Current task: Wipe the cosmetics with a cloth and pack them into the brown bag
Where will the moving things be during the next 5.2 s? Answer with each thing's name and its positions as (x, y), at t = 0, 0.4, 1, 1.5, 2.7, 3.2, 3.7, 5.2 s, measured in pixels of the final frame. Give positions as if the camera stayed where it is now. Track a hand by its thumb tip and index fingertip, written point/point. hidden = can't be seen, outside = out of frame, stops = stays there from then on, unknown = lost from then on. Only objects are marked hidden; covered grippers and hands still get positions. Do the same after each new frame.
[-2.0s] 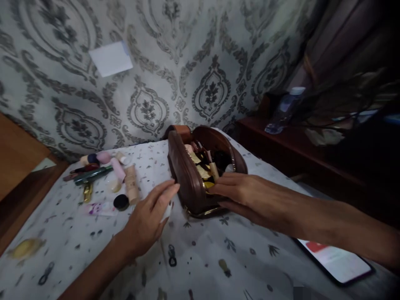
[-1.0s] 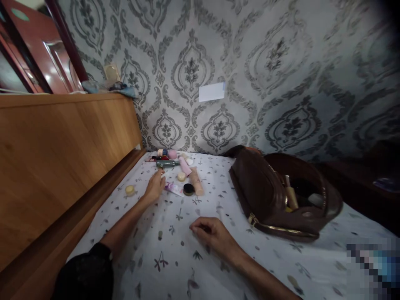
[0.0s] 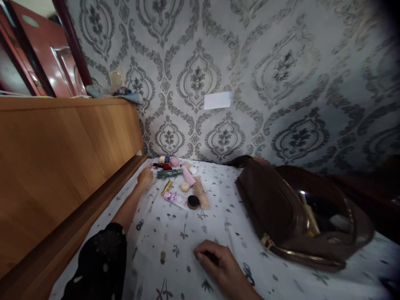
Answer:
gold lipstick tube: (168, 187) (168, 187) (186, 207) (210, 231) (220, 240) (202, 243) (208, 240) (215, 252)
small white cloth: (153, 172) (162, 172) (170, 184) (206, 235) (205, 239) (190, 233) (200, 238) (201, 241)
left hand: (156, 175)/(153, 171) (163, 172)/(163, 172) (170, 186)/(169, 185) (206, 237)/(211, 231) (212, 242)/(211, 238) (198, 216)/(201, 229) (205, 226)/(205, 214) (211, 235)/(206, 230)
right hand: (196, 250)/(193, 258) (198, 251)/(194, 258) (198, 256)/(192, 257) (222, 235)/(213, 227) (231, 238)/(226, 235) (212, 267)/(208, 245) (213, 262)/(209, 239) (219, 252)/(210, 242)

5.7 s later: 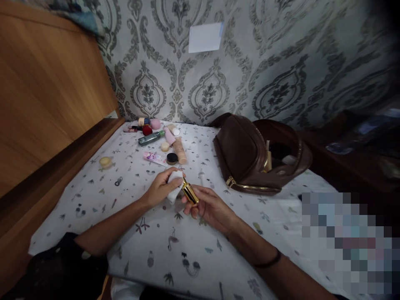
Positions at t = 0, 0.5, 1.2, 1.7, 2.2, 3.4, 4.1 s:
gold lipstick tube: (190, 193) (185, 192) (198, 181) (200, 185) (191, 194) (342, 143) (315, 141)
small white cloth: (176, 185) (175, 188) (185, 191) (183, 192) (175, 193) hidden hidden
left hand: (184, 177)/(184, 178) (180, 170)/(187, 182) (192, 193)/(191, 178) (192, 190)/(189, 188) (187, 178)/(184, 193) (248, 171)/(293, 165) (237, 181)/(285, 181)
right hand: (191, 188)/(183, 193) (187, 195)/(183, 191) (193, 188)/(196, 181) (197, 182)/(196, 183) (187, 196)/(191, 196) (343, 149)/(336, 143) (318, 135)/(321, 142)

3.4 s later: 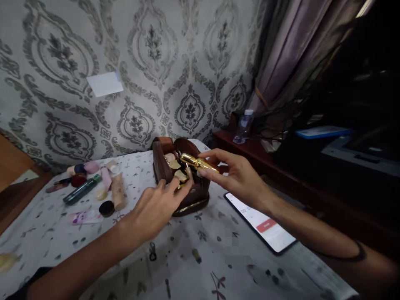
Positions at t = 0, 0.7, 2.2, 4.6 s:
left hand: (163, 203)/(191, 183) (163, 213)/(192, 199) (161, 205)/(189, 191) (129, 236)/(156, 221)
right hand: (198, 169)/(198, 163) (191, 157)/(195, 161) (183, 180)/(180, 185) (178, 189)/(174, 185)

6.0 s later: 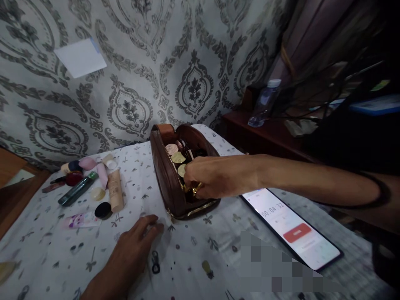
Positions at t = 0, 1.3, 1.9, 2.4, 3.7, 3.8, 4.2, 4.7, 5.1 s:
left hand: (141, 241)/(162, 226) (146, 233)/(162, 225) (144, 233)/(162, 226) (146, 232)/(162, 227) (149, 228)/(159, 226) stops

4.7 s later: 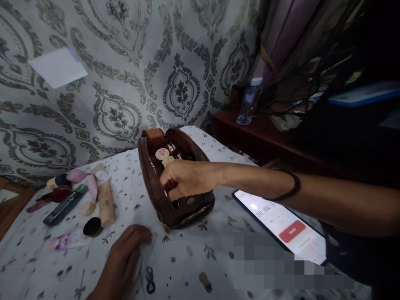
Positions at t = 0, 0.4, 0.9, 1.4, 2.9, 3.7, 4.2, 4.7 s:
slim beige concealer tube: (188, 180) (188, 180) (188, 180) (188, 180) (178, 166) (186, 176) (190, 182) (187, 182)
right hand: (170, 196)/(167, 203) (172, 178)/(166, 189) (184, 168)/(180, 171) (177, 162)/(176, 163) (179, 156)/(178, 161) unknown

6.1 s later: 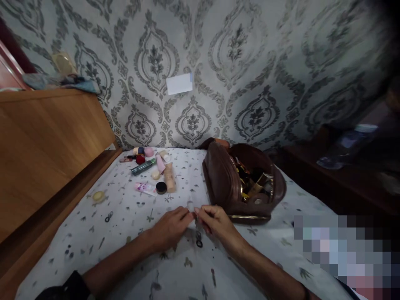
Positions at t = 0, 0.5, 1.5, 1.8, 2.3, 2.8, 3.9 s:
small white cloth: (191, 213) (139, 187) (142, 184) (135, 178) (142, 168) (138, 210) hidden
green cosmetic bottle: (144, 167) (144, 167) (144, 167) (144, 167) (146, 164) (154, 212) (151, 214)
left hand: (183, 222)/(194, 221) (140, 189)/(142, 180) (143, 186)/(144, 183) (135, 179)/(138, 178) (145, 171)/(143, 166) (141, 216)/(151, 202) (168, 223)/(165, 218)
right hand: (192, 206)/(203, 225) (173, 209)/(182, 225) (167, 218)/(177, 227) (165, 218)/(177, 228) (168, 216)/(178, 226) (166, 220)/(164, 204) (166, 225)/(166, 226)

